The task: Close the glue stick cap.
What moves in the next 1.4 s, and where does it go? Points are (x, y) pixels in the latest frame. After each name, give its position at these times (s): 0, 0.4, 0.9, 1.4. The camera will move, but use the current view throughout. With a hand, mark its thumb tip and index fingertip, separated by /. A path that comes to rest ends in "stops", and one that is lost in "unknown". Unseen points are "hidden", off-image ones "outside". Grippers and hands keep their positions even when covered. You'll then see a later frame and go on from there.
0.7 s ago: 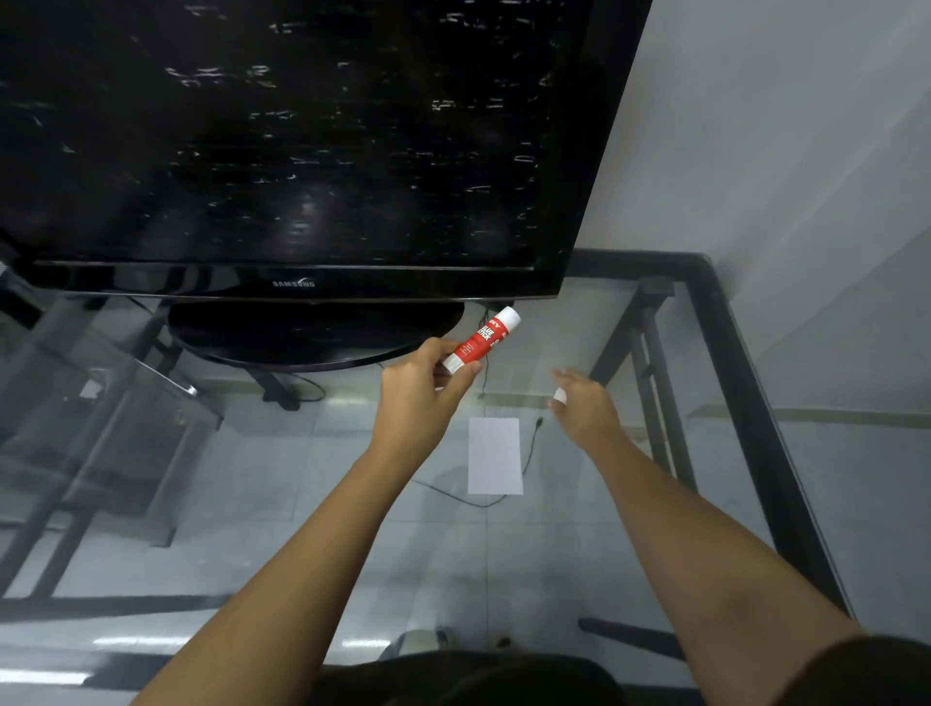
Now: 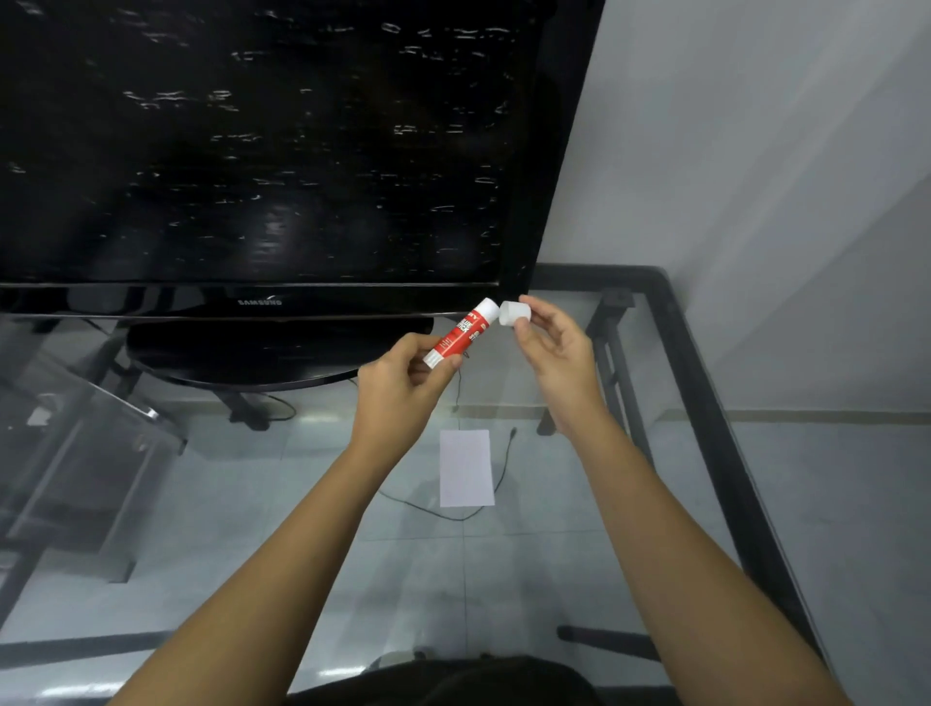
red and white glue stick: (461, 335) (469, 329) (477, 348) (522, 407)
white glue stick cap: (514, 313) (509, 305) (513, 324) (528, 392)
left hand: (458, 357)/(446, 341) (465, 353)/(454, 323) (473, 366)/(459, 331) (423, 434)/(410, 405)
right hand: (515, 322)/(519, 296) (510, 314)/(506, 284) (491, 340)/(490, 328) (519, 407)/(523, 396)

